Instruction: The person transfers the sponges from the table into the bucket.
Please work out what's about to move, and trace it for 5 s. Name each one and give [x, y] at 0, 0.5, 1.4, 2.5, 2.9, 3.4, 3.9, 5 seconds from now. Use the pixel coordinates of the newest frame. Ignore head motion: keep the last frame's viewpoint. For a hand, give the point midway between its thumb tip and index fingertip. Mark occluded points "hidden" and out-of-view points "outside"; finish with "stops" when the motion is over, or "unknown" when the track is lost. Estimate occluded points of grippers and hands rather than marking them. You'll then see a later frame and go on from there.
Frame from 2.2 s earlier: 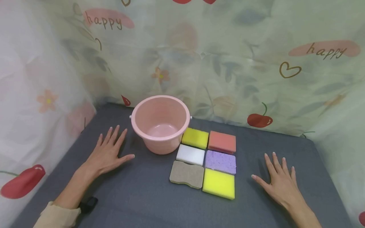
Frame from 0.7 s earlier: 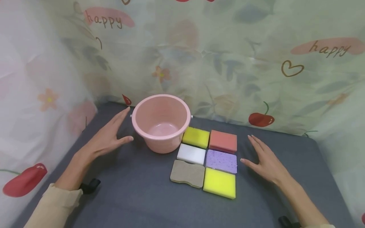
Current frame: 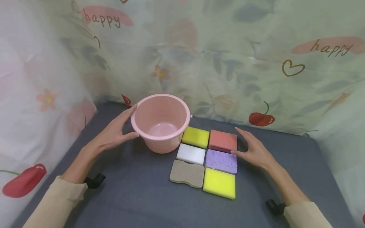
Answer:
coral pink sponge: [223, 141] [223, 141] [224, 138] [223, 122] [217, 115] [206, 107] [187, 103] [163, 107]
right hand: [231, 139] [223, 139] [223, 136] [223, 121] [217, 114] [206, 107] [187, 103] [165, 107]

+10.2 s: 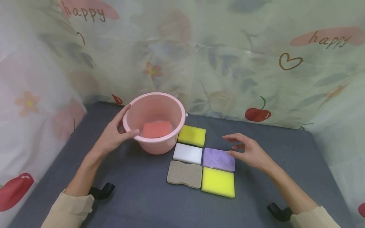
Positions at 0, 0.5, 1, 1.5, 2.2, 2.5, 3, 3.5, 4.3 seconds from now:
purple speckled sponge: [219, 160] [219, 160] [219, 160] [219, 158] [220, 157] [221, 150] [220, 143] [218, 136] [204, 124]
right hand: [223, 145] [230, 153] [228, 158] [226, 157] [224, 156] [226, 150] [226, 144] [224, 137] [212, 125]

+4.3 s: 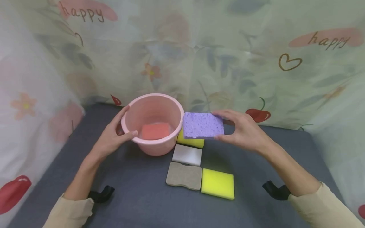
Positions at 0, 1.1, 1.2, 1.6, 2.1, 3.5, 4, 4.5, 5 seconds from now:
purple speckled sponge: [204, 125] [176, 113] [173, 114] [162, 115] [155, 117] [151, 126] [150, 128] [156, 135] [156, 135]
right hand: [212, 126] [186, 114] [183, 114] [172, 115] [163, 116] [160, 123] [156, 126] [157, 127] [163, 120]

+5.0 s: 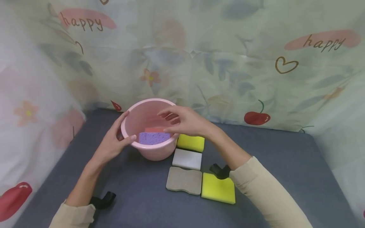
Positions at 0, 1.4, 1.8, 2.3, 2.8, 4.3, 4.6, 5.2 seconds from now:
yellow scouring sponge: [218, 188] [218, 188] [218, 188] [218, 188] [218, 188] [220, 174] [218, 166] [210, 150]
right hand: [162, 124] [195, 144] [205, 155] [212, 166] [215, 178] [215, 174] [214, 167] [206, 150]

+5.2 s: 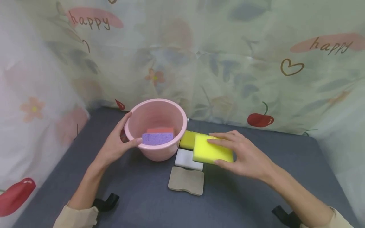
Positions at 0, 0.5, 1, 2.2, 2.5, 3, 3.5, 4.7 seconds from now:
yellow scouring sponge: [213, 150] [201, 136] [185, 123] [161, 118] [158, 119] [155, 120] [156, 122] [161, 126]
right hand: [210, 151] [199, 138] [186, 124] [163, 117] [161, 118] [158, 119] [158, 120] [171, 118]

